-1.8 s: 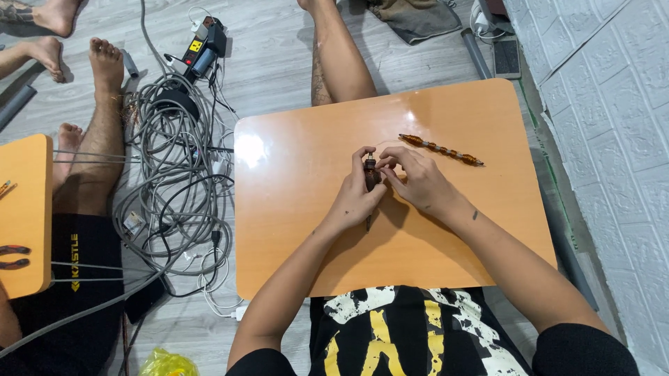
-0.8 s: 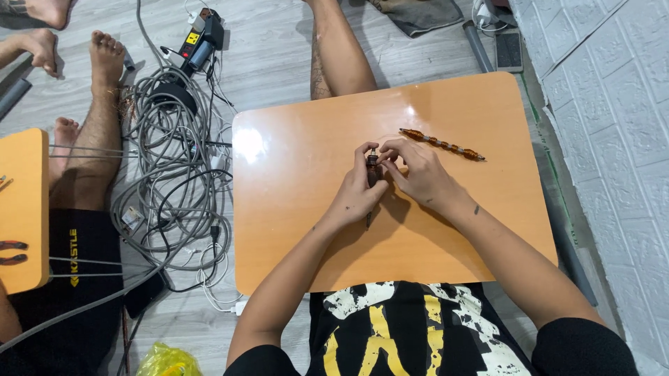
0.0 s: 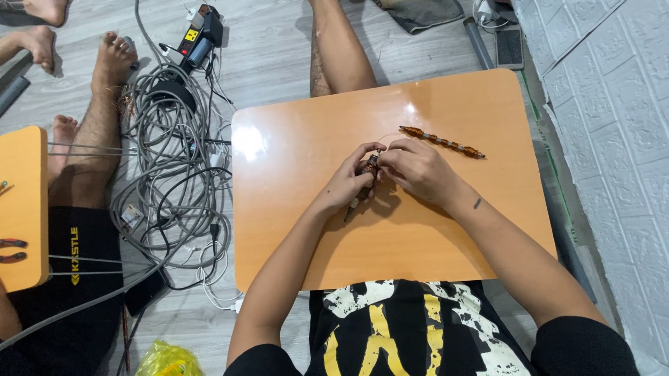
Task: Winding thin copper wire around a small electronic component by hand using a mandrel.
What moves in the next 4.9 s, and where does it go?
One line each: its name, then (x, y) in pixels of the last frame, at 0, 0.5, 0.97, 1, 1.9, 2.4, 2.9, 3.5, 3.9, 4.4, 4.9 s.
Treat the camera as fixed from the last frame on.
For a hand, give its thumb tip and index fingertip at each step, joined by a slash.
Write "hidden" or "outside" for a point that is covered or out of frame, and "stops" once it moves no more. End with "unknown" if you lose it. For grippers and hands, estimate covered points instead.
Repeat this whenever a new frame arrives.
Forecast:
dark brown motor armature with metal shaft: (364, 185) (360, 187) (356, 189) (356, 189) (372, 183) (374, 182) (374, 183) (372, 181) (374, 175) (372, 170) (373, 167)
left hand: (367, 181)/(381, 147) (365, 180)/(384, 154) (364, 181)/(386, 158) (364, 181)/(386, 158) (377, 181)/(380, 141) (384, 185)/(384, 145) (384, 186)/(384, 148) (382, 185)/(382, 146) (385, 179)/(378, 136) (383, 171)/(368, 127) (385, 171)/(369, 127)

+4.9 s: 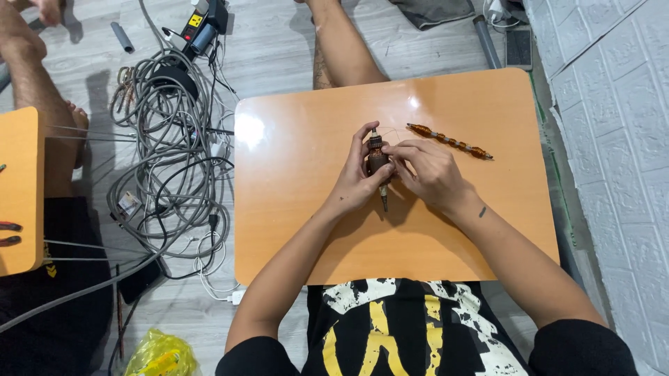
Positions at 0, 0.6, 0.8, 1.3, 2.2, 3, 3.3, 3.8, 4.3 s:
dark brown motor armature with metal shaft: (378, 164) (378, 164) (376, 164) (371, 167) (369, 173) (362, 172) (365, 175) (366, 173) (369, 165)
thin copper wire strand: (392, 131) (394, 127) (394, 128) (391, 131) (395, 127) (382, 144) stops
left hand: (390, 168)/(375, 122) (389, 166)/(376, 123) (387, 164)/(374, 123) (366, 149)/(372, 125) (369, 154)/(379, 130) (364, 160)/(380, 137) (368, 165)/(387, 143) (366, 154)/(382, 131) (365, 157)/(381, 126)
right hand: (392, 154)/(393, 154) (392, 152)/(391, 147) (390, 153)/(389, 147) (389, 160)/(379, 147) (405, 134)/(406, 120) (389, 152)/(387, 149) (388, 147)/(390, 148) (393, 153)/(388, 152) (394, 152)/(389, 151)

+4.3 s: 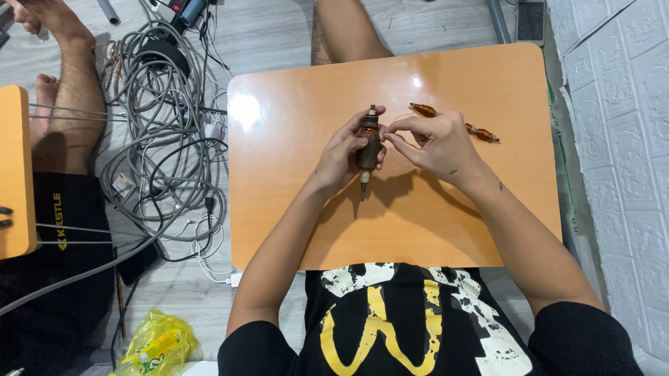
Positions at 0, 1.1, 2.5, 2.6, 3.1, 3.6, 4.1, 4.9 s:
dark brown motor armature with metal shaft: (368, 149) (371, 147) (372, 154) (372, 154) (382, 164) (382, 162) (381, 162) (368, 153)
thin copper wire strand: (385, 129) (393, 124) (394, 125) (396, 122) (390, 131) (394, 126) stops
left hand: (364, 140)/(381, 107) (363, 137)/(374, 107) (370, 138)/(383, 125) (370, 138)/(382, 126) (384, 146)/(398, 135) (383, 147)/(397, 137) (383, 148)/(397, 139) (364, 135)/(376, 124)
right hand: (394, 135)/(389, 134) (390, 141)/(386, 139) (394, 131)/(394, 134) (392, 133)/(393, 136) (394, 132)/(386, 125) (401, 122)/(396, 120) (402, 120)/(397, 118) (388, 145)/(386, 142)

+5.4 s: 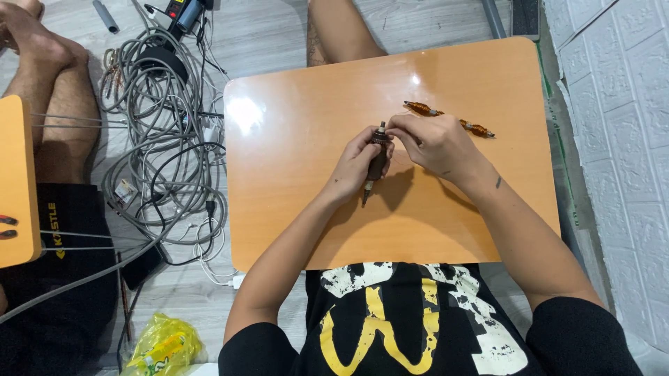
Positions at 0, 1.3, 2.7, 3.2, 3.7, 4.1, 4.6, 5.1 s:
thin copper wire strand: (387, 128) (389, 119) stops
left hand: (377, 147)/(391, 138) (377, 144)/(392, 137) (379, 147)/(391, 140) (376, 140)/(390, 142) (372, 142)/(387, 137) (373, 147)/(387, 138) (374, 141)/(386, 141) (375, 142)/(380, 115)
right hand: (392, 128)/(388, 124) (392, 119)/(390, 113) (388, 115)/(382, 113) (391, 111)/(383, 110) (393, 109)/(382, 105) (393, 112)/(384, 107) (392, 112)/(382, 107) (396, 110)/(389, 111)

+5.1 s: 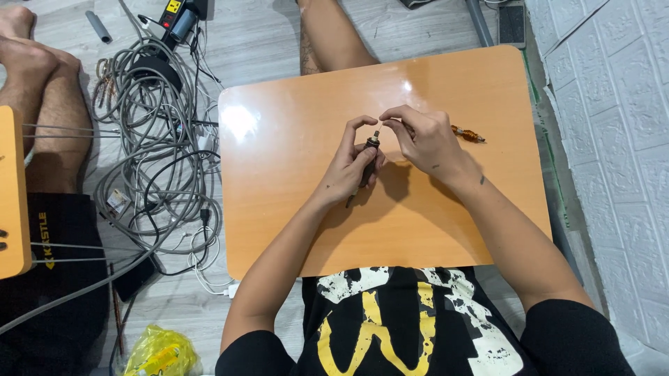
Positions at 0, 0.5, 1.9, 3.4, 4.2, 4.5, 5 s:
dark brown motor armature with metal shaft: (365, 166) (364, 168) (363, 151) (359, 176) (359, 152) (357, 153) (350, 153)
thin copper wire strand: (380, 124) (381, 124) (382, 114) (374, 145) (378, 111) (372, 110) (367, 114)
left hand: (370, 149)/(374, 123) (371, 150)/(379, 131) (376, 156)/(367, 114) (370, 171)/(381, 133) (368, 151)/(361, 112) (371, 147)/(356, 115) (358, 146)/(355, 112)
right hand: (390, 118)/(383, 120) (388, 120)/(383, 122) (374, 137)/(370, 128) (382, 145)/(367, 136) (374, 142)/(363, 126) (371, 138)/(356, 114) outside

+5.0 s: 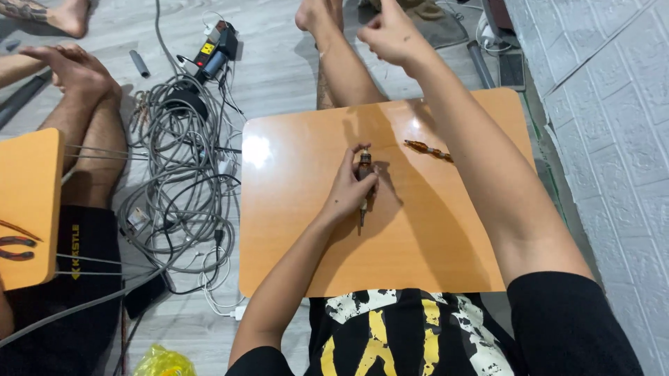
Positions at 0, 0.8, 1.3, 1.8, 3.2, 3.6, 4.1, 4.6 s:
dark brown motor armature with metal shaft: (364, 182) (361, 180) (354, 179) (352, 179) (358, 184) (359, 186) (356, 186) (344, 178)
thin copper wire strand: (381, 147) (373, 152) (371, 149) (367, 152) (372, 152) (377, 152) (380, 151) (366, 148)
left hand: (372, 176)/(370, 145) (369, 171)/(366, 142) (359, 170)/(358, 141) (356, 170)/(356, 140) (361, 167)/(368, 146) (364, 170)/(374, 163) (362, 169)/(372, 173) (342, 153)/(351, 155)
right hand: (364, 34)/outside (383, 154)/(376, 152) (385, 145)/(381, 144) (378, 155)/(373, 151) (379, 153)/(374, 145) (384, 146)/(378, 141) (392, 141)/(384, 138) (387, 147)/(379, 145)

